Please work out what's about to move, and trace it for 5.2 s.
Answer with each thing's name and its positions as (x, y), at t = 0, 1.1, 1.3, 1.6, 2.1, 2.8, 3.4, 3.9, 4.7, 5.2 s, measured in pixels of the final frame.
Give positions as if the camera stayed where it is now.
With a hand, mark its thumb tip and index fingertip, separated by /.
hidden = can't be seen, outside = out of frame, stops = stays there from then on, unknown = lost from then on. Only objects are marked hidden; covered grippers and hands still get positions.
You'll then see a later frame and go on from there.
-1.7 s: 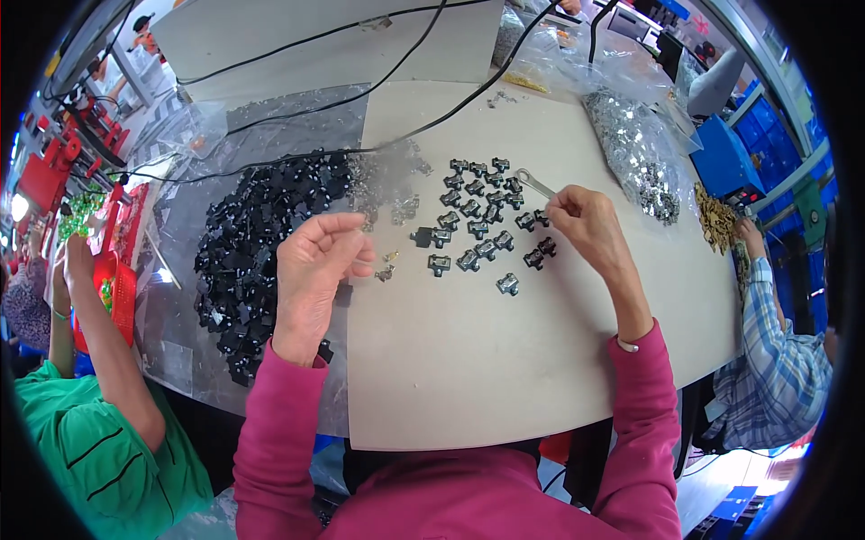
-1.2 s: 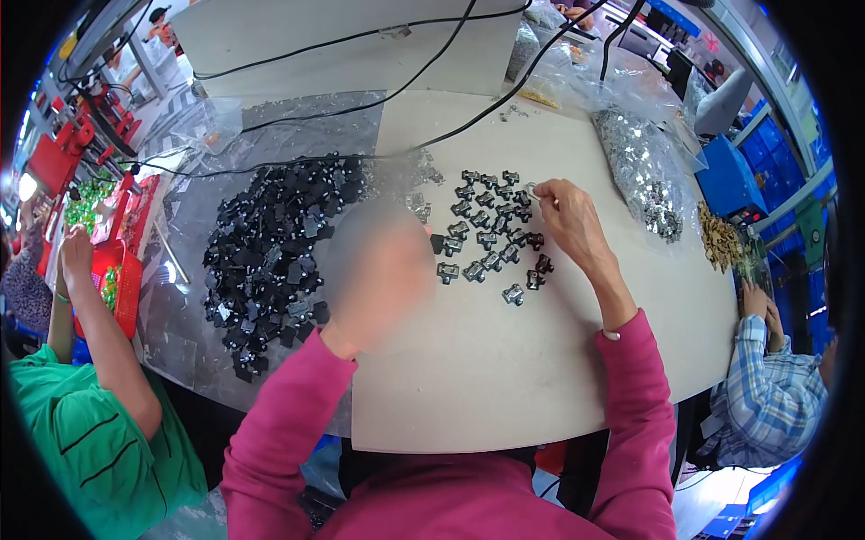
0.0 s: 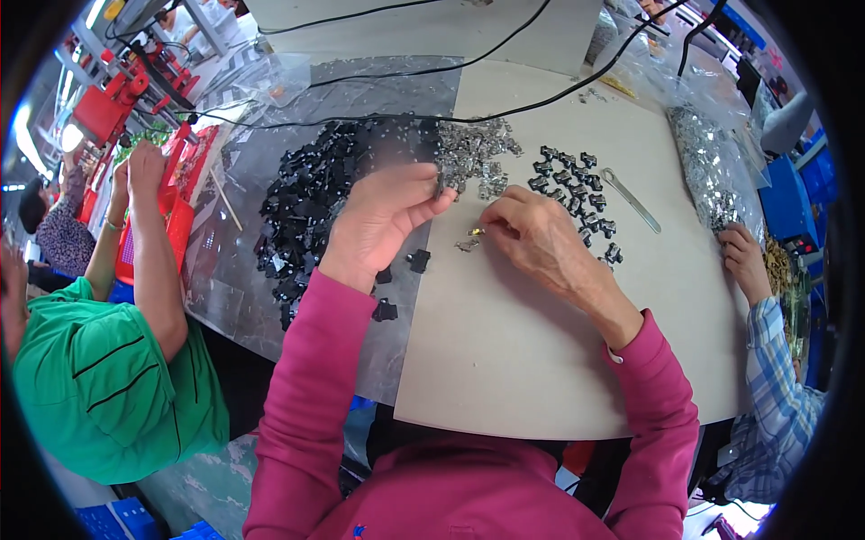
black plastic clip piece: (441, 186) (456, 201) (460, 201) (461, 203) (466, 205) (469, 211) (468, 212) (469, 215) (470, 213) (463, 208)
small metal insert: (476, 232) (489, 221) (490, 221) (486, 224) (475, 203) (472, 210) (471, 210) (471, 213) (474, 210) (467, 207)
left hand: (426, 181)/(434, 171) (450, 199)/(455, 185) (456, 204)/(463, 185) (456, 212)/(464, 191) (464, 215)/(468, 195) (474, 218)/(476, 203) (465, 211)/(471, 202) (466, 215)/(475, 205) (471, 216)/(476, 203) (461, 211)/(465, 200)
right hand: (501, 227)/(493, 219) (505, 213)/(502, 209) (507, 217)/(502, 213) (505, 222)/(501, 215) (489, 205)/(496, 201) (489, 218)/(497, 216) (490, 220)/(493, 211) (491, 213)/(491, 204) (494, 222)/(495, 214) (489, 208)/(496, 201)

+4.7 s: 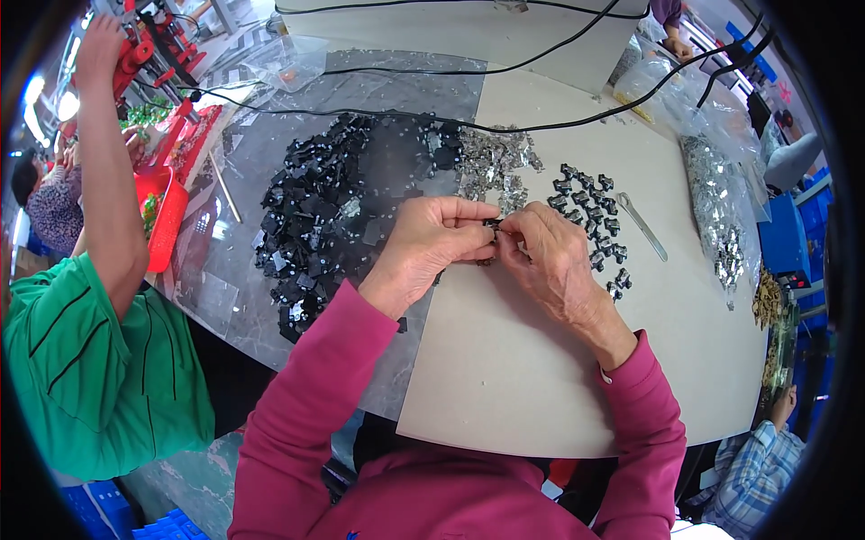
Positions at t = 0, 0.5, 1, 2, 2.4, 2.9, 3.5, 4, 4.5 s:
flat metal tool with ring end: (642, 225) (642, 225) (642, 225) (628, 228) (646, 226) (678, 240) (655, 234) (648, 230) (643, 207)
left hand: (489, 230)/(493, 216) (481, 224)/(483, 213) (487, 236)/(497, 218) (608, 214)/(615, 182) (600, 249)/(606, 202) (593, 260)/(595, 209) unknown
right hand: (511, 238)/(515, 231) (509, 223)/(516, 217) (522, 237)/(519, 246) (627, 217)/(629, 210) (644, 213)/(644, 213) (687, 187)/(682, 219) (701, 180)/(682, 226) (705, 174)/(688, 216) (679, 136)/(668, 186)

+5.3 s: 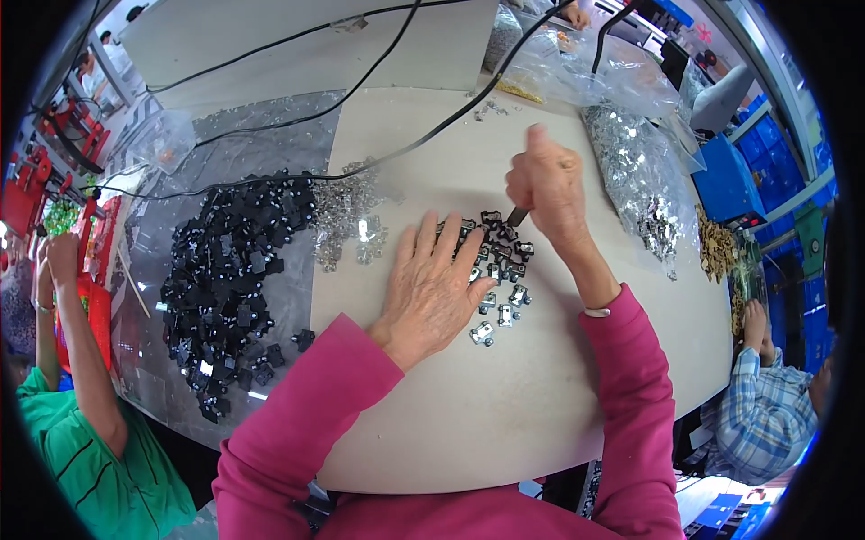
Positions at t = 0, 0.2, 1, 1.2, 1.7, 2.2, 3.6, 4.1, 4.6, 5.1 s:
flat metal tool with ring end: (519, 212) (507, 199) (499, 227) (486, 226) (514, 228) hidden (526, 266) (519, 257) (512, 246) (501, 241)
right hand: (530, 122)/(539, 179) (544, 109)/(541, 168) (541, 135)/(534, 197) (503, 141)/(508, 197) (552, 137)/(546, 198) (486, 168)/(513, 213) (554, 186)/(548, 235) (535, 193)/(529, 247) (567, 168)/(551, 223) (529, 153)/(529, 206)

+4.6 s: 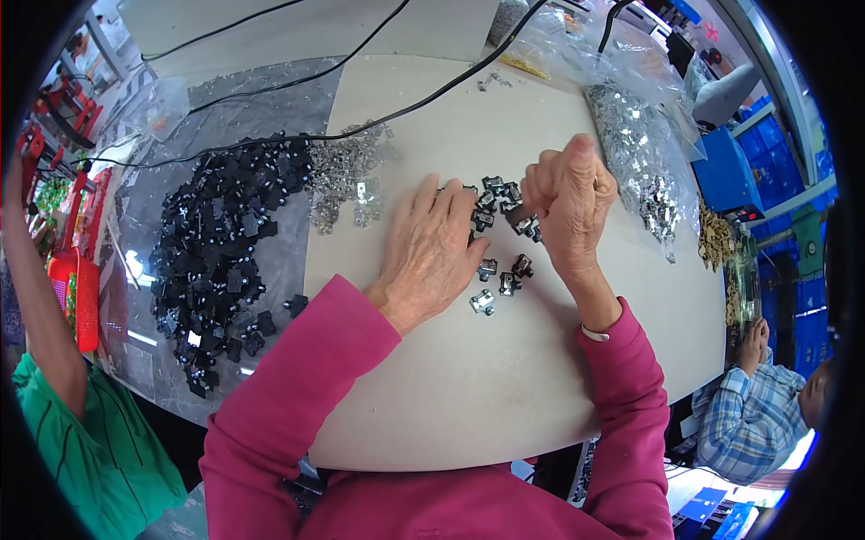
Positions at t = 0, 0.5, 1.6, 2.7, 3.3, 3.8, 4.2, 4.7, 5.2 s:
flat metal tool with ring end: (519, 213) (508, 208) (463, 204) (452, 184) (467, 183) (471, 182) (459, 188) (488, 204) (486, 242)
left hand: (478, 240)/(471, 210) (432, 205)/(444, 199) (398, 187)/(420, 160) (401, 180)/(414, 141) (413, 181)/(424, 141) (413, 179)/(417, 138) (405, 181)/(404, 136) (415, 184)/(412, 138) (415, 187)/(417, 144)
right hand: (578, 137)/(560, 192) (540, 120)/(536, 175) (488, 119)/(491, 177) (493, 78)/(491, 136) (512, 79)/(507, 138) (520, 81)/(515, 137) (498, 87)/(498, 147) (544, 104)/(537, 170) (540, 146)/(530, 212)

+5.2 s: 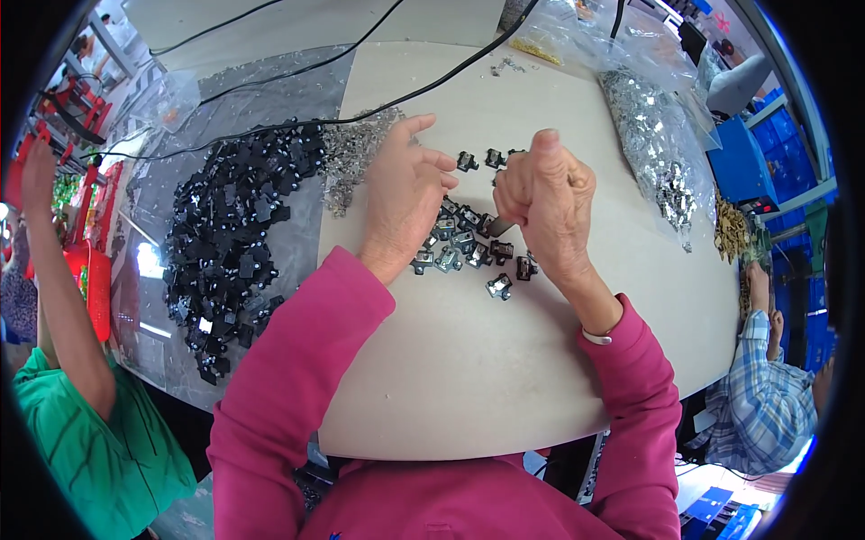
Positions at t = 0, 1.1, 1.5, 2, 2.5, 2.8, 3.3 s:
flat metal tool with ring end: (501, 224) hidden hidden (471, 214) (478, 211) (481, 209) (456, 194)
left hand: (428, 170)/(430, 127) (429, 169)/(435, 127) (434, 170)/(436, 129) (437, 172)/(437, 128) (418, 152)/(421, 116) (424, 162)/(425, 120) (406, 150)/(400, 106)
right hand: (554, 125)/(545, 193) (463, 138)/(458, 179) (484, 97)/(480, 140) (464, 109)/(492, 173) (442, 137)/(431, 182) (465, 115)/(483, 177) (480, 96)/(484, 161)

